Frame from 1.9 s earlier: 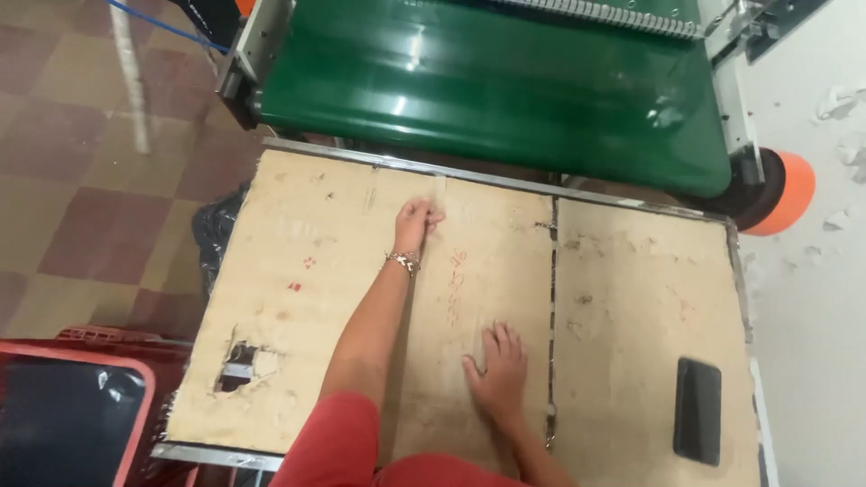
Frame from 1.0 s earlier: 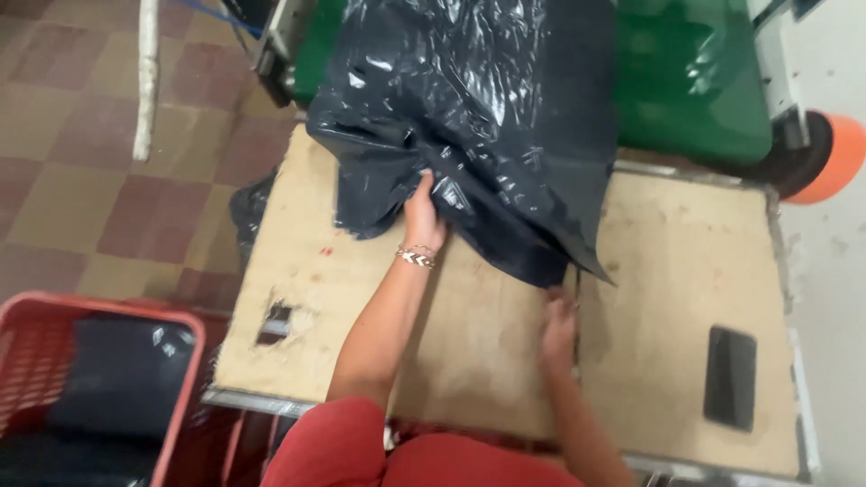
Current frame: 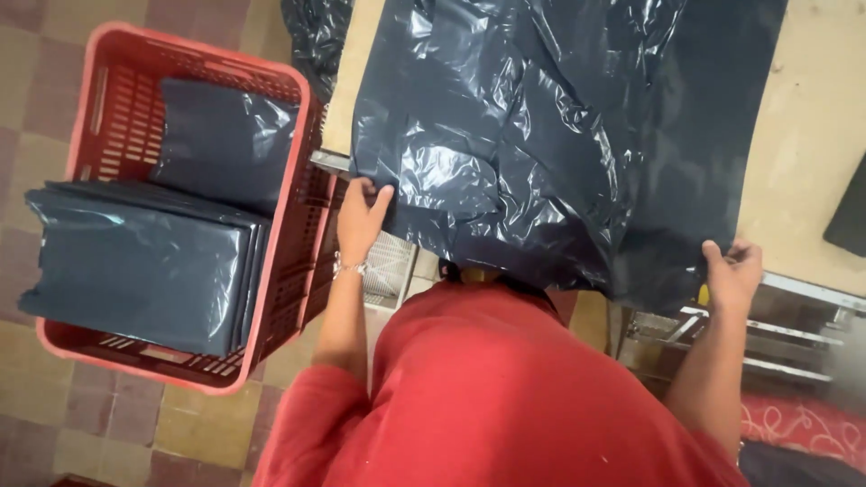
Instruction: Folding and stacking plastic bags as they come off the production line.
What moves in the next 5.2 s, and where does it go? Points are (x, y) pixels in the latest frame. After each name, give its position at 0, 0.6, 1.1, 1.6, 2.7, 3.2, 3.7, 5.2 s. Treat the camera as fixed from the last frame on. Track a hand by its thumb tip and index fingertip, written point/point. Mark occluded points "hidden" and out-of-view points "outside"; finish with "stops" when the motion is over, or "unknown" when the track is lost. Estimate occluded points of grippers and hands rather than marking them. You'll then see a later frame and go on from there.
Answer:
black plastic bag bundle: (562, 142) (554, 149) (544, 145) (542, 138) (585, 174) outside outside (616, 76)
left hand: (389, 188)/(373, 185) (350, 202)/(349, 200) (379, 168)/(368, 174) (349, 194)/(334, 182) (324, 109)/(320, 91) outside outside/(427, 5) outside
right hand: (710, 241)/(730, 246) (705, 247)/(715, 268) (695, 247)/(714, 252) (686, 261)/(700, 271) outside outside (740, 133)/(748, 138) (793, 59)/(798, 71)

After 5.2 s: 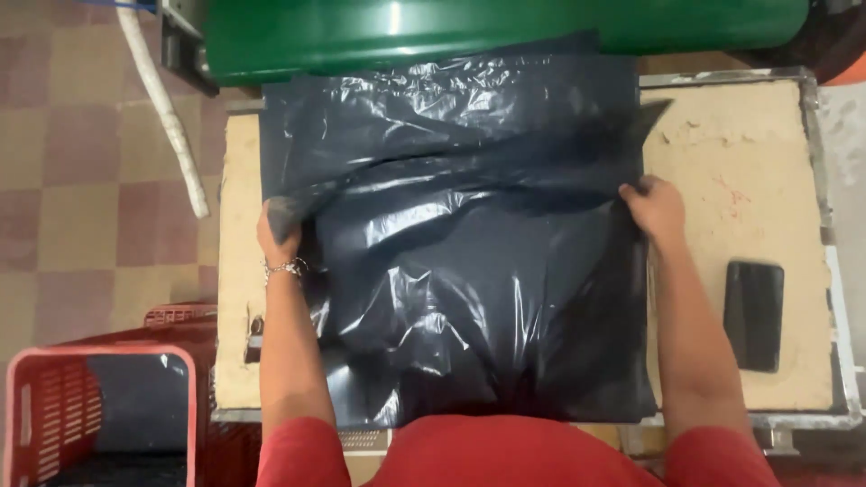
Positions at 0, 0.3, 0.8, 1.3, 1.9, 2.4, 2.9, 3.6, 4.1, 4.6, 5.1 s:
black plastic bag bundle: (467, 243) (462, 234) (440, 230) (421, 263) (434, 301) (434, 279) (428, 260) (433, 243) (444, 234) (433, 249) (438, 281)
left hand: (291, 206)/(283, 206) (298, 190)/(294, 188) (245, 245)/(261, 247) (275, 385)/(280, 386) (265, 388)/(263, 397) (258, 390)/(266, 404) (333, 374)/(312, 359) (363, 215)/(332, 184) (410, 171)/(403, 145) (266, 162)/(327, 152) (266, 202)/(262, 191)
right hand: (620, 186)/(633, 190) (614, 157)/(646, 153) (605, 203)/(634, 201) (619, 393)/(627, 389) (638, 386)/(655, 391) (620, 404)/(633, 401) (529, 386)/(542, 361) (497, 207)/(522, 171) (558, 85)/(603, 65) (611, 181)/(627, 166) (636, 238)/(607, 226)

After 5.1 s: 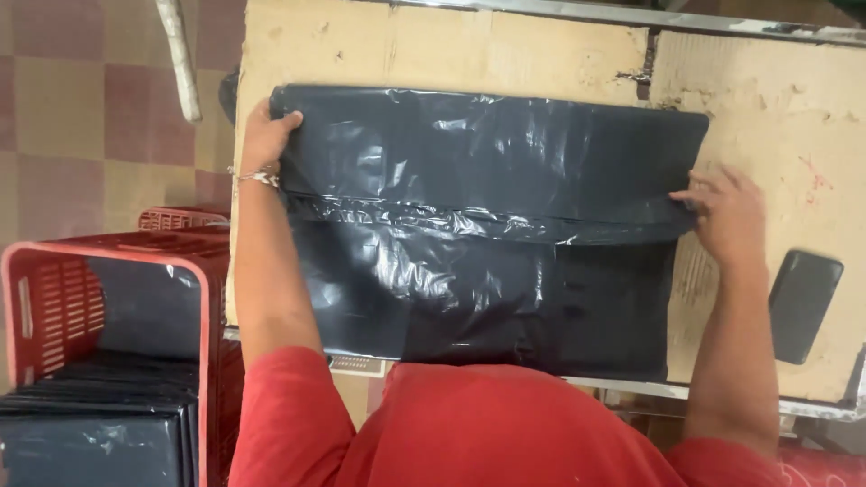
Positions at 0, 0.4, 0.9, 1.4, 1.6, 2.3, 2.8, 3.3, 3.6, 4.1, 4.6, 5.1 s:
black plastic bag bundle: (480, 230) (486, 227) (494, 194) (486, 206) (486, 211) (492, 210) (499, 207) (498, 210) (491, 262) (573, 248) (585, 275) (597, 261)
left hand: (299, 115)/(295, 102) (419, 131)/(403, 87) (291, 44)/(284, 43) (282, 232)/(288, 237) (297, 261)/(300, 260) (334, 251)/(298, 229) (431, 183)/(405, 132) (355, 268)/(368, 254) (421, 360)/(417, 350) (470, 247)/(475, 247) (513, 318)/(501, 293) (554, 280)/(550, 251)
right hand: (705, 214)/(676, 195) (558, 156)/(575, 106) (722, 69)/(732, 66) (667, 288)/(667, 281) (655, 305)/(650, 295) (582, 262)/(634, 234) (561, 181)/(594, 145) (454, 276)/(464, 232) (421, 357)/(428, 310) (562, 331)/(554, 330) (596, 379)/(597, 397) (547, 374)/(569, 323)

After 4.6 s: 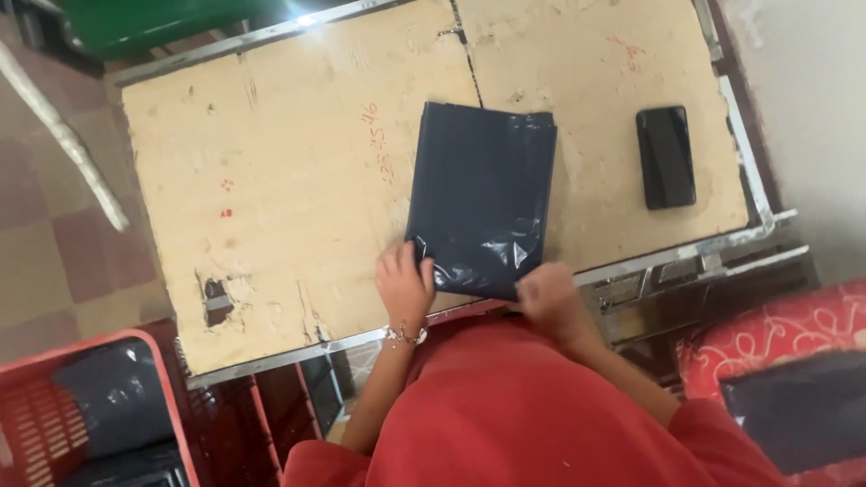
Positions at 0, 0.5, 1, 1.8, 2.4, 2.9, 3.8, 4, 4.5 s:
black plastic bag bundle: (482, 200) (486, 187) (513, 184) (31, 422) (154, 377) (143, 395) (123, 406) stops
black plastic bag bundle: hidden hidden hidden hidden hidden hidden outside outside (332, 206)
left hand: (429, 258)/(412, 241) (450, 211)/(434, 187) (455, 235)/(455, 218) outside (42, 461)/(46, 463) (31, 400)/outside (263, 245)/(277, 232) (238, 234)/(288, 201) (202, 411)/(208, 412)
right hand: (522, 281)/(530, 296) (488, 300)/(484, 245) (535, 181)/(529, 153) outside (123, 357)/(98, 381) (153, 368)/(123, 365) outside (335, 48)/(316, 44) (455, 353)/(481, 344)

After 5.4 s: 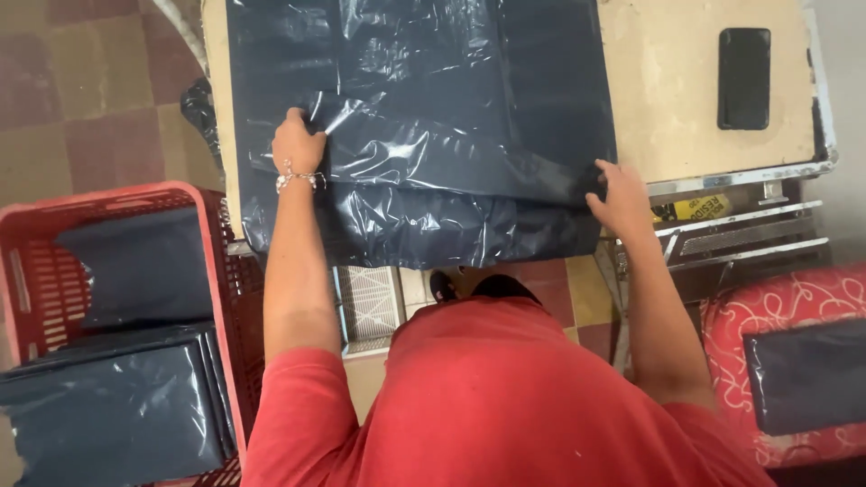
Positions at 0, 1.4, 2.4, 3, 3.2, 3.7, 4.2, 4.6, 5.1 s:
black plastic bag bundle: (426, 129) (421, 92) (473, 64) outside outside (461, 53) (461, 53) (462, 53) (467, 37)
left hand: (319, 135)/(303, 117) (281, 234)/(274, 242) (215, 20)/(224, 34) (282, 147)/(272, 157) (278, 158)/(276, 173) (454, 197)/(452, 167) (426, 103)/(421, 61) (431, 11)/outside outside
right hand: (588, 195)/(595, 162) (568, 184)/(590, 184) outside (629, 95)/(642, 103) (656, 103)/(660, 111) (478, 209)/(476, 174) (477, 103)/(482, 61) (475, 6)/outside outside

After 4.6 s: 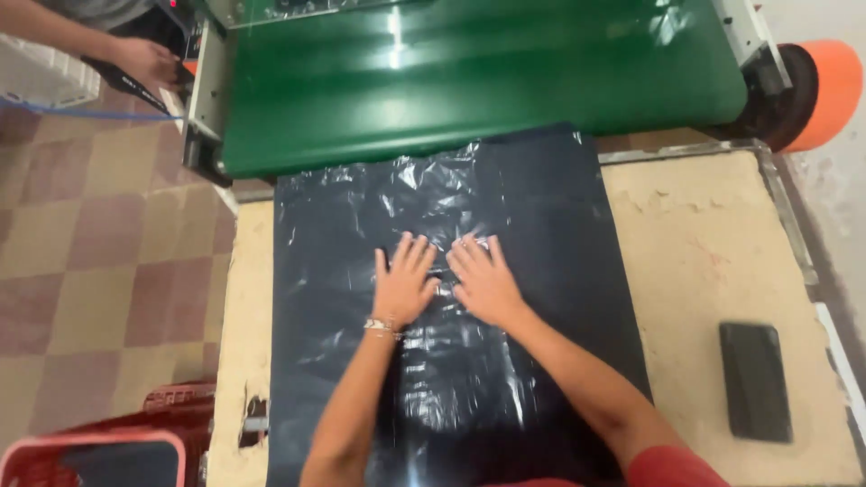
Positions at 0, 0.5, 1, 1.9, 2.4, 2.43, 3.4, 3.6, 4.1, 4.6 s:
black plastic bag bundle: (453, 311) (461, 292) (453, 338) (455, 338) (461, 329) (462, 325) (468, 340) stops
left hand: (426, 273)/(416, 239) (436, 237)/(441, 234) (273, 252)/(320, 259) (405, 271)/(398, 237) (281, 254)/(277, 252) (273, 253)/(267, 253) (412, 390)/(396, 346) (318, 380)/(283, 360) (371, 343)/(338, 309) (368, 425)/(364, 421)
right hand: (468, 270)/(469, 237) (554, 156)/(581, 139) (615, 271)/(601, 275) (457, 269)/(460, 227) (584, 214)/(594, 208) (591, 208)/(604, 204) (451, 377)/(455, 331) (550, 341)/(578, 304) (537, 303)/(555, 265) (411, 439)/(405, 391)

